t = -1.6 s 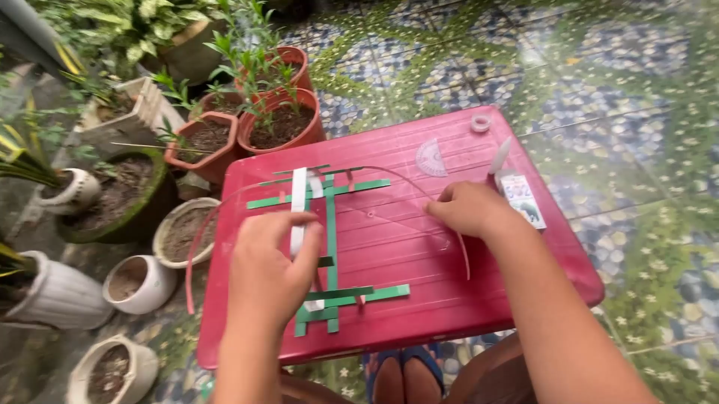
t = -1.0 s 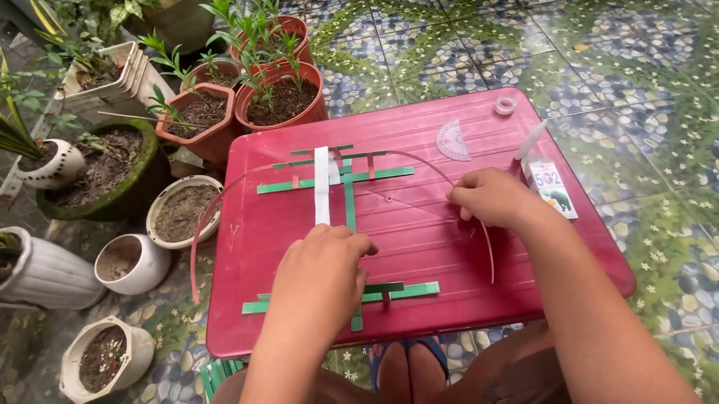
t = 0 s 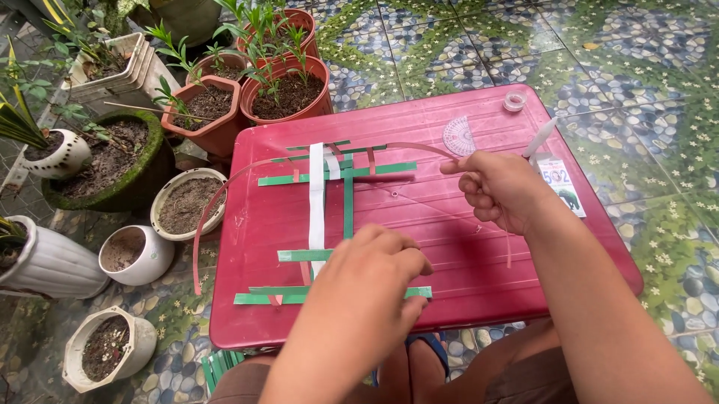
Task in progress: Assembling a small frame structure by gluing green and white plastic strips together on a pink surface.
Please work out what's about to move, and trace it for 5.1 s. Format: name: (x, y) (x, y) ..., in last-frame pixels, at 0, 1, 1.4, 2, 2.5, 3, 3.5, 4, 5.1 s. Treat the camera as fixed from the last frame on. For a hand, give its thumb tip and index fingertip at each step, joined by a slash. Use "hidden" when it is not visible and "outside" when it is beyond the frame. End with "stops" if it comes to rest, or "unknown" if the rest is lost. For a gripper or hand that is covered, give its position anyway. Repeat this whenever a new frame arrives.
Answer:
green, white and pink plastic strip frame: (335, 222) (330, 209) (332, 203) (328, 203) (327, 198) (331, 190) (337, 173) (338, 172) (333, 179)
left hand: (422, 300)/(416, 279) (357, 280)/(373, 276) (383, 258)/(382, 265) (393, 254)/(387, 242) (378, 252)/(374, 262) (392, 237)/(391, 227) (386, 221)/(384, 205) (386, 218)/(377, 199) (381, 225)/(386, 220)
right hand: (465, 164)/(444, 170) (454, 159)/(435, 163) (447, 160)/(449, 168) (445, 162)/(448, 168) (443, 163)/(445, 168) (441, 160)/(439, 172) (423, 179)/(426, 175) (401, 195)/(406, 188) (388, 198)/(388, 192)

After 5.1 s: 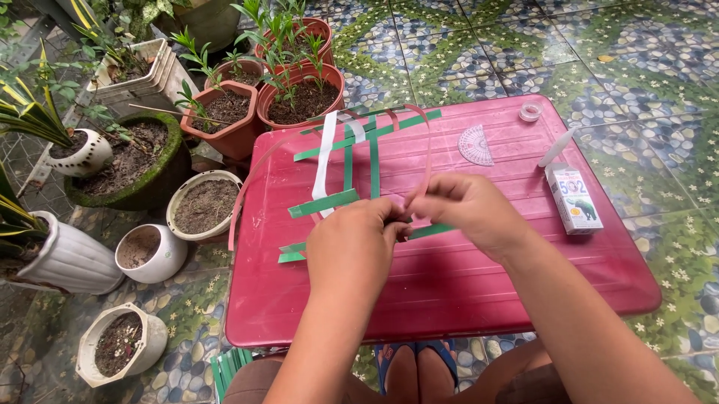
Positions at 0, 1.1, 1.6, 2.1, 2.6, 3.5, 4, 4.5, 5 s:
green, white and pink plastic strip frame: (353, 183) (363, 219) (364, 212) (366, 235) (398, 207) (397, 176) (412, 165) stops
left hand: (398, 230)/(403, 225) (245, 172)/(250, 183) (258, 165)/(277, 159) (281, 179)/(299, 185) (321, 198)/(304, 203) (323, 171)/(323, 180) (276, 169)/(307, 172) (268, 175)/(291, 168) (294, 176)/(304, 170)
right hand: (405, 204)/(405, 198) (460, 194)/(439, 189) (407, 225)/(397, 199) (401, 224)/(390, 196) (422, 193)/(409, 167) (439, 152)/(431, 158) (455, 145)/(453, 168) (459, 145)/(455, 159) (456, 149)/(449, 161)

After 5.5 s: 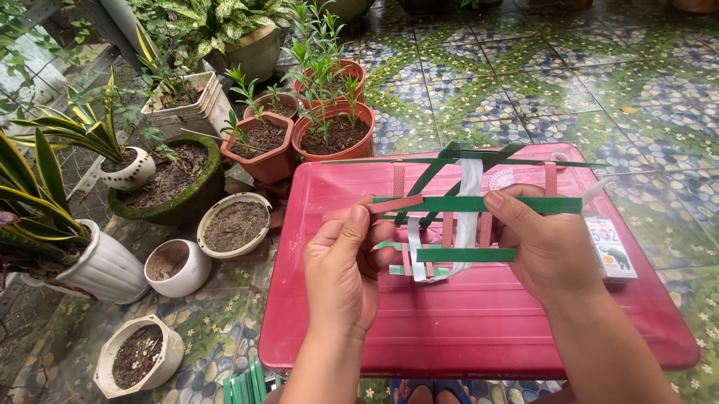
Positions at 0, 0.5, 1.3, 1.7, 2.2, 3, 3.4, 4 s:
green, white and pink plastic strip frame: (455, 210) (454, 213) (454, 215) (454, 216) (454, 215) (458, 215) (452, 209) (445, 199)
left hand: (361, 209)/(370, 207) (373, 212)/(384, 205) (381, 214)/(386, 222) (382, 216)/(383, 221) (382, 214)/(383, 223) (382, 213)/(385, 224) (376, 207)/(379, 209) (437, 94)/(428, 103)
right hand: (492, 196)/(490, 205) (492, 199)/(493, 212) (489, 201)/(490, 217) (490, 201)/(490, 216) (492, 201)/(490, 217) (488, 203)/(479, 217) (493, 193)/(485, 211) (616, 214)/(604, 250)

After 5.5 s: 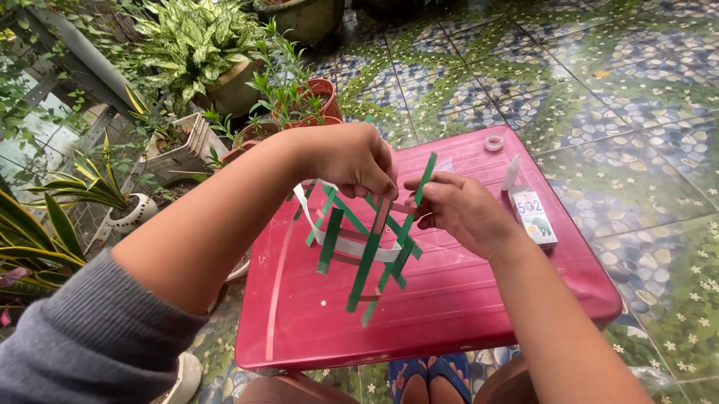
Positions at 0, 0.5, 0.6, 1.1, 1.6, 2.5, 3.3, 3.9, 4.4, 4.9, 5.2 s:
green, white and pink plastic strip frame: (362, 232) (368, 234) stops
right hand: (425, 186)/(407, 184) (392, 207)/(389, 188) (390, 213)/(389, 186) (392, 216)/(397, 182) (390, 217)/(400, 180) (391, 215)/(402, 179) (389, 219)/(397, 183) stops

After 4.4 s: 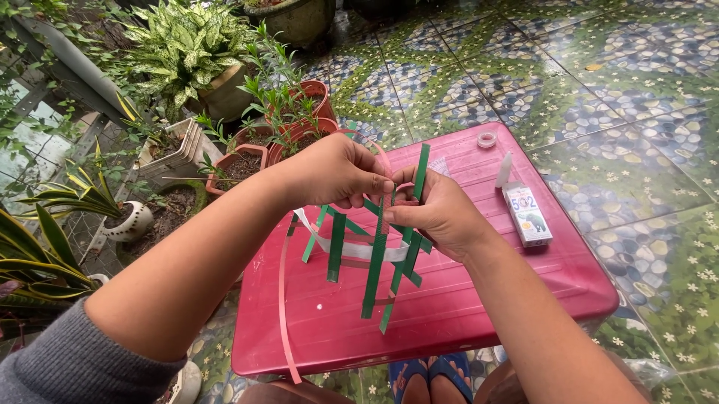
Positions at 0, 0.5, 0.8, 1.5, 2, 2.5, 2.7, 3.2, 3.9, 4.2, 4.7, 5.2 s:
green, white and pink plastic strip frame: (366, 239) (364, 238) (365, 238) (366, 238) (365, 238) (364, 238) (364, 238) (362, 220) (295, 201) (289, 218) (280, 222) (266, 230)
left hand: (382, 188)/(382, 193) (383, 188)/(383, 192) (384, 187)/(385, 190) (382, 188)/(383, 190) (384, 191)/(385, 191) (383, 191)/(384, 192) (384, 190)/(385, 192) (372, 170)/(371, 175) (206, 193)/(219, 198) (214, 210)/(223, 218) (210, 217)/(217, 220) (209, 220)/(217, 225)
right hand: (382, 219)/(392, 182) (377, 225)/(386, 183) (379, 224)/(390, 182) (380, 224)/(389, 183) (379, 224)/(389, 184) (379, 224)/(389, 184) (381, 224)/(390, 186) (426, 167)/(417, 148) (461, 159)/(456, 150) (398, 184)/(394, 172) (325, 199)/(300, 189) (286, 197)/(252, 198)

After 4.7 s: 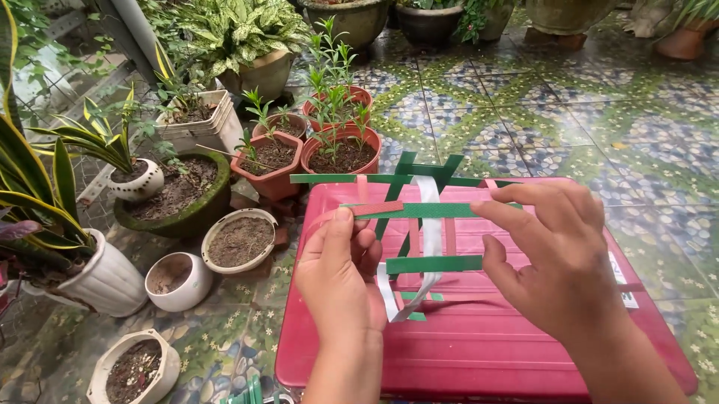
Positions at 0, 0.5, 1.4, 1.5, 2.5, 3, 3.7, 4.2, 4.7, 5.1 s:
green, white and pink plastic strip frame: (418, 236) (413, 242) (429, 251) (426, 254) (427, 255) (426, 256) (428, 255) (426, 256) stops
left hand: (343, 213)/(347, 218) (340, 217)/(343, 223) (354, 221)/(361, 230) (355, 222)/(362, 229) (362, 224)/(373, 212) (355, 224)/(370, 213) (361, 218)/(365, 239) (356, 224)/(365, 253) (316, 227)/(350, 250) (316, 227)/(348, 245)
right hand: (493, 226)/(482, 211) (452, 214)/(422, 207) (406, 210)/(417, 232) (401, 219)/(415, 238) (400, 224)/(418, 236) (401, 225)/(418, 238) (408, 224)/(420, 240) (402, 220)/(439, 231) (405, 211)/(436, 227) (404, 220)/(439, 228)

